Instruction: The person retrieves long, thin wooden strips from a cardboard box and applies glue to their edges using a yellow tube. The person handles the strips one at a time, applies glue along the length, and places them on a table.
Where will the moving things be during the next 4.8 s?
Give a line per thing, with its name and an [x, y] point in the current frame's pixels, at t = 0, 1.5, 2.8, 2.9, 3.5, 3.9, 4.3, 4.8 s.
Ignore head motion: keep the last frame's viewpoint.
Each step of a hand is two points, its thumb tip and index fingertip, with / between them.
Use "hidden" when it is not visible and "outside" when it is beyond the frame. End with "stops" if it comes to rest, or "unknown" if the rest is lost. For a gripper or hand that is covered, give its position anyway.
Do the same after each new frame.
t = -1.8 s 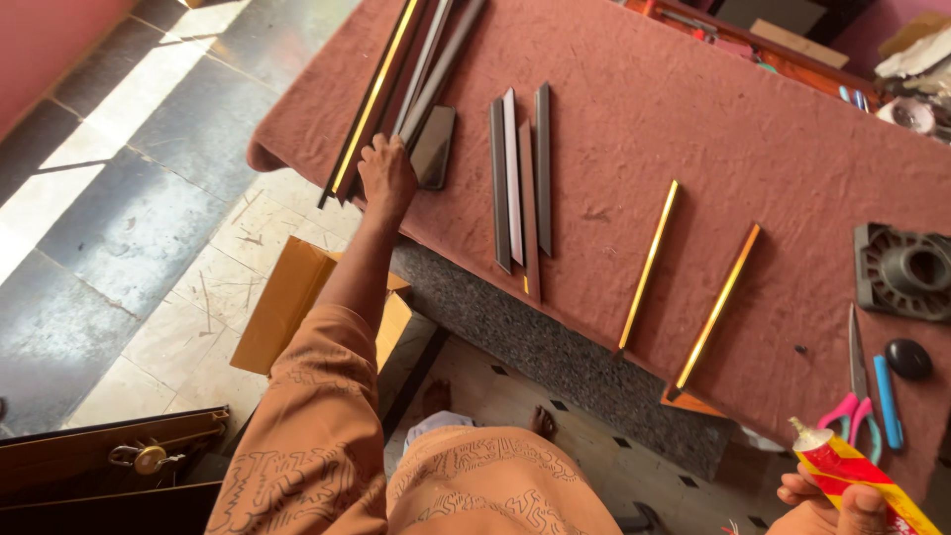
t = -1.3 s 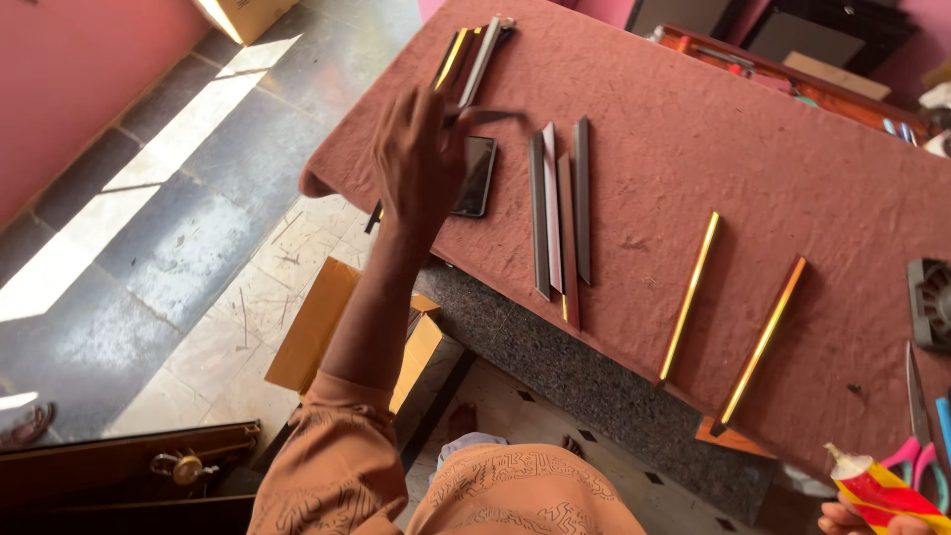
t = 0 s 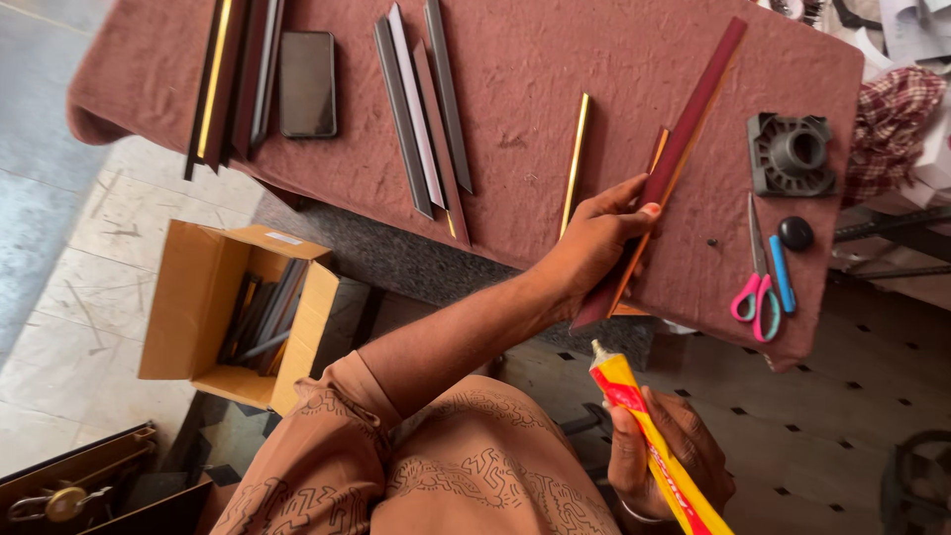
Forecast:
yellow and red glue tube: [654, 446] [630, 444] [637, 444] [658, 420] [682, 414] [703, 408] [722, 403] [700, 411]
long maroon and gold frame strip: [661, 175] [663, 188] [665, 186] [669, 167] [571, 67] [481, 173] [454, 212] [443, 221]
left hand: [654, 211]/[650, 178] [663, 221]/[652, 190] [669, 220]/[656, 191] [680, 227]/[658, 186] [552, 162]/[545, 162] [477, 203]/[525, 136] [523, 266]/[550, 206] [511, 282]/[540, 231]
right hand: [627, 401]/[650, 391] [601, 398]/[628, 387] [612, 397]/[638, 391] [626, 385]/[649, 380] unknown

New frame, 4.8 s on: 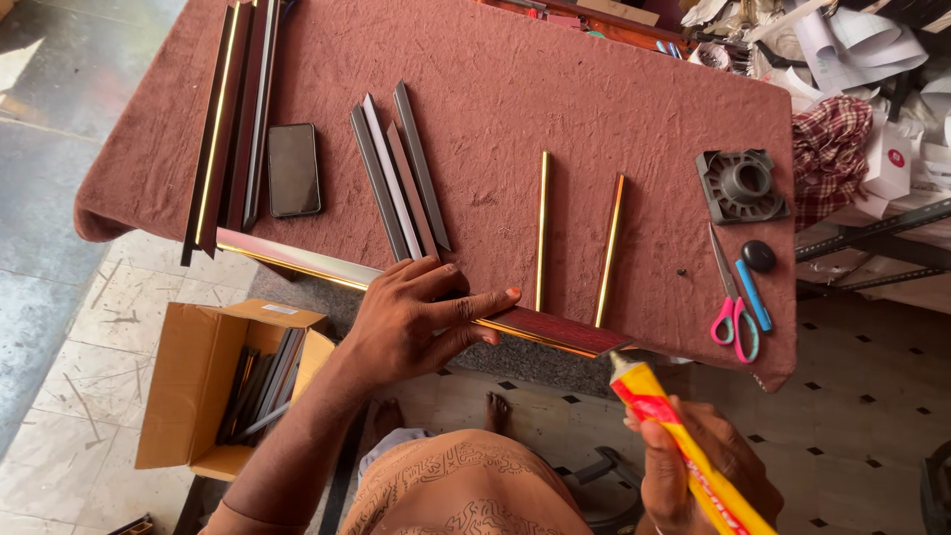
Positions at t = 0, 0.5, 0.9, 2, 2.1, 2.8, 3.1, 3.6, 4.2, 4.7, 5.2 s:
yellow and red glue tube: [687, 452] [681, 457] [701, 458] [691, 458] [695, 459] [694, 461] [700, 468] [806, 477] [789, 436] [741, 427] [600, 462]
long maroon and gold frame strip: [423, 293] [422, 295] [418, 296] [414, 297] [414, 297] [414, 298] [420, 297] [501, 213] [513, 209] stops
short maroon and gold frame strip: [379, 186] [379, 186] [379, 186] [379, 186] [379, 186] [379, 186] [379, 186] [379, 186] [397, 197] [410, 205] [532, 248]
left hand: [494, 342]/[514, 292] [495, 352]/[518, 299] [492, 351]/[516, 302] [491, 351]/[514, 304] [491, 352]/[515, 304] [489, 354]/[512, 306] [489, 342]/[512, 301] [486, 276]/[494, 278] [412, 211]/[378, 202] [413, 214]/[426, 217] [552, 236]/[547, 205]
right hand: [659, 420]/[658, 417] [657, 440]/[654, 431] [659, 435]/[656, 427] [660, 435]/[659, 426] [676, 422]/[683, 414] [668, 428]/[666, 430] [667, 441]/[673, 434] [781, 459]/[763, 442] [775, 440]/[756, 419] [701, 415]/[691, 404] [559, 429]/[575, 411]

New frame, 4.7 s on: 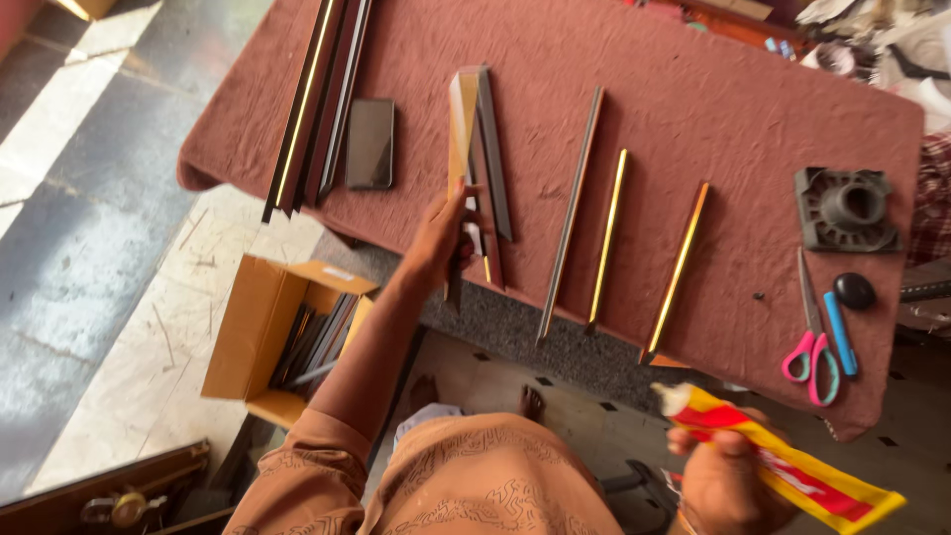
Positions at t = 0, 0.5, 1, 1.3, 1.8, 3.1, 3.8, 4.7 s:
yellow and red glue tube: [776, 458] [612, 462] [594, 464] [600, 460] [598, 461] [608, 461] [766, 442] [724, 474]
short maroon and gold frame strip: [459, 186] [556, 239] [567, 237] [575, 242] [580, 243] [586, 245] [559, 198] [514, 288]
left hand: [464, 199]/[476, 203] [597, 233]/[598, 202] [624, 234]/[616, 203] [631, 239]/[621, 205] [633, 238]/[623, 205] [627, 240]/[616, 211] [550, 261]/[558, 213] [550, 345]/[568, 276]
right hand: [732, 438]/[724, 425] [575, 423]/[594, 407] [568, 422]/[589, 407] [574, 421]/[596, 406] [574, 424]/[594, 410] [580, 422]/[600, 408] [762, 441]/[755, 426] [695, 423]/[717, 411]

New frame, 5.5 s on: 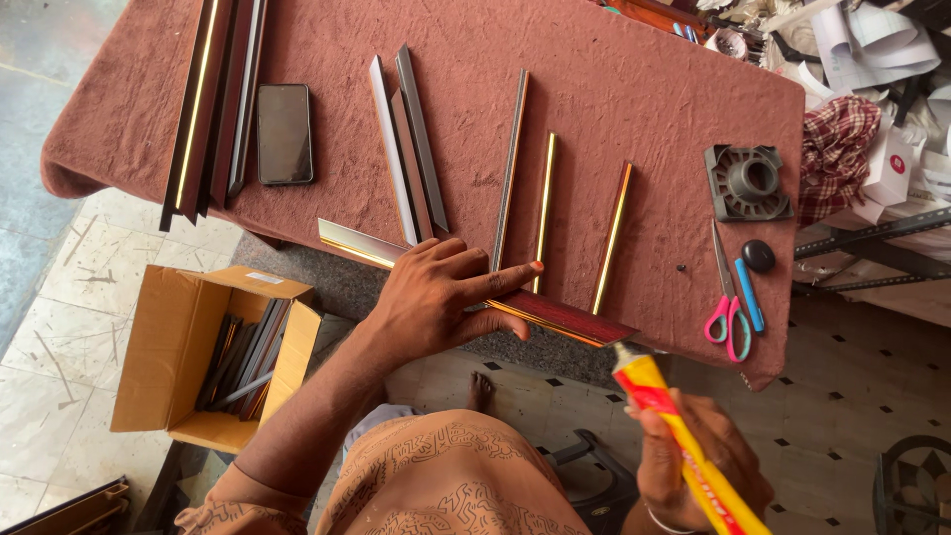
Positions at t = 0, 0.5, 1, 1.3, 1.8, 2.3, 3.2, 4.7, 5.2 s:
yellow and red glue tube: [684, 446] [687, 446] [705, 448] [704, 448] [708, 446] [773, 452] [771, 431] [816, 445] [651, 455]
short maroon and gold frame strip: [478, 284] [478, 286] [480, 287] [476, 287] [474, 287] [454, 219] [484, 203] stops
short maroon and gold frame strip: [413, 175] [413, 175] [413, 175] [413, 175] [413, 175] [413, 175] [422, 171] [525, 315] [588, 226]
left hand: [519, 337]/[537, 265] [519, 340]/[536, 268] [517, 341]/[536, 270] [518, 340]/[535, 270] [515, 341]/[533, 270] [483, 179]/[469, 189] [439, 249]/[416, 214] [487, 429]/[529, 371] [586, 244]/[590, 207]
right hand: [654, 413]/[673, 397] [659, 408]/[673, 404] [675, 406]/[694, 396] [673, 404]/[694, 392] [673, 402]/[695, 391] [723, 409]/[711, 404] [751, 427]/[735, 407] [798, 433]/[766, 421] [619, 427]/[620, 419]

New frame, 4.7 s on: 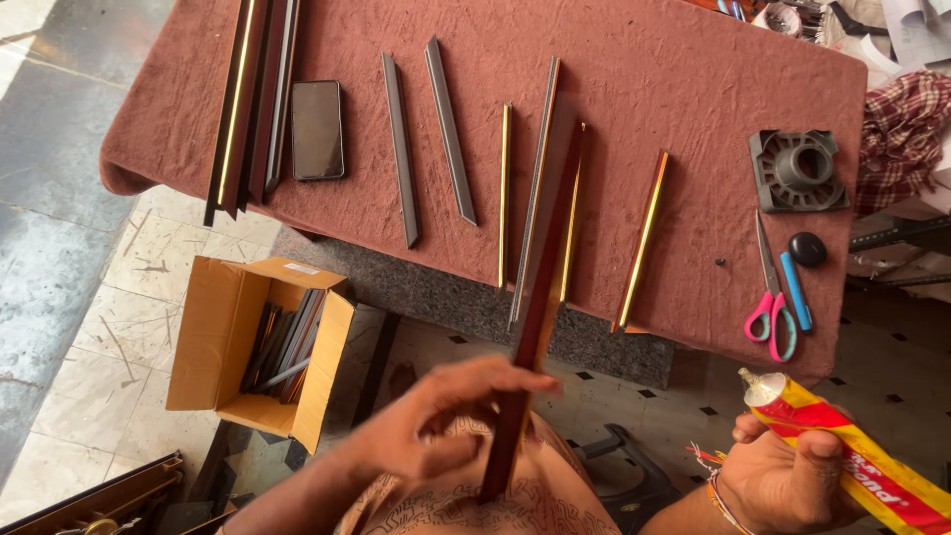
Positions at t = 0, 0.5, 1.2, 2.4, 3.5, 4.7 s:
yellow and red glue tube: [847, 453] [667, 457] [614, 460] [611, 462] [612, 463] [764, 475]
short maroon and gold frame strip: [535, 312] [570, 234] [571, 247] [569, 247] [569, 242] [523, 285]
left hand: [497, 425]/[539, 369] [604, 239]/[610, 200] [627, 251]/[631, 210] [627, 252]/[622, 210] [620, 249]/[618, 208] [549, 328]/[587, 273]
right hand: [827, 441]/[794, 426] [635, 427]/[636, 419] [589, 417]/[615, 406] [588, 424]/[611, 411] [586, 432]/[608, 415] [727, 434]/[728, 419]

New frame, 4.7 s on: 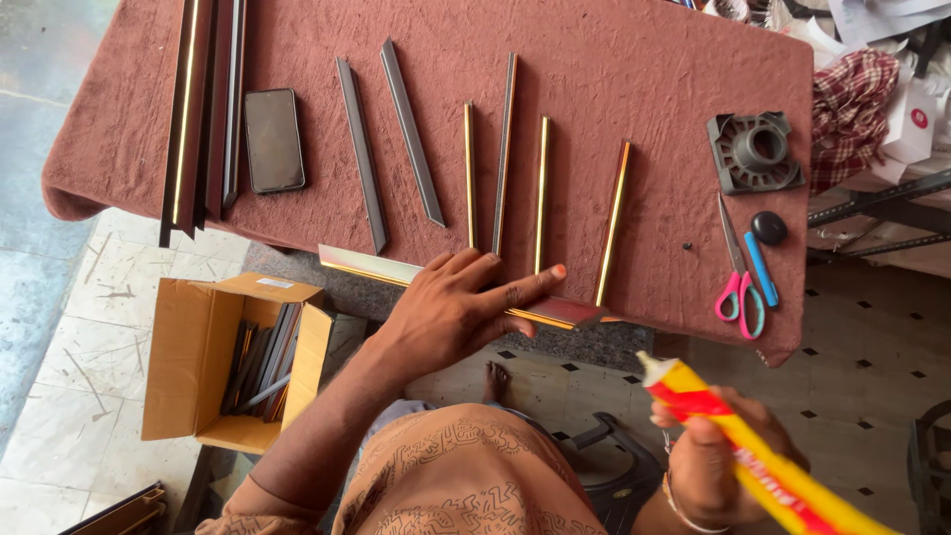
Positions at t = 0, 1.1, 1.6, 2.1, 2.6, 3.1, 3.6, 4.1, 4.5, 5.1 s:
yellow and red glue tube: [743, 452] [655, 444] [654, 444] [665, 446] [682, 440] [667, 444] [819, 466] [820, 439] [822, 427] [825, 413]
short maroon and gold frame strip: [464, 288] [455, 292] [448, 294] [449, 294] [452, 293] [451, 293] [484, 245] [595, 228] [594, 246] [594, 246]
short grey-backed frame strip: [361, 155] [361, 155] [361, 155] [361, 155] [361, 155] [361, 155] [361, 155] [361, 155] [368, 156] [420, 339]
left hand: [523, 325]/[555, 267] [533, 347]/[568, 290] [531, 352]/[566, 292] [531, 350]/[564, 292] [529, 351]/[565, 293] [530, 346]/[565, 290] [533, 311]/[567, 297] [591, 278]/[605, 272] [402, 197]/[378, 178] [423, 234]/[450, 232]
right hand: [705, 415]/[705, 400] [627, 411]/[645, 406] [628, 414]/[647, 405] [640, 408]/[663, 396] [653, 399]/[677, 387] [647, 406]/[668, 390] [778, 427]/[758, 420] [824, 457]/[780, 424] [819, 440]/[786, 414] [822, 430]/[791, 405]

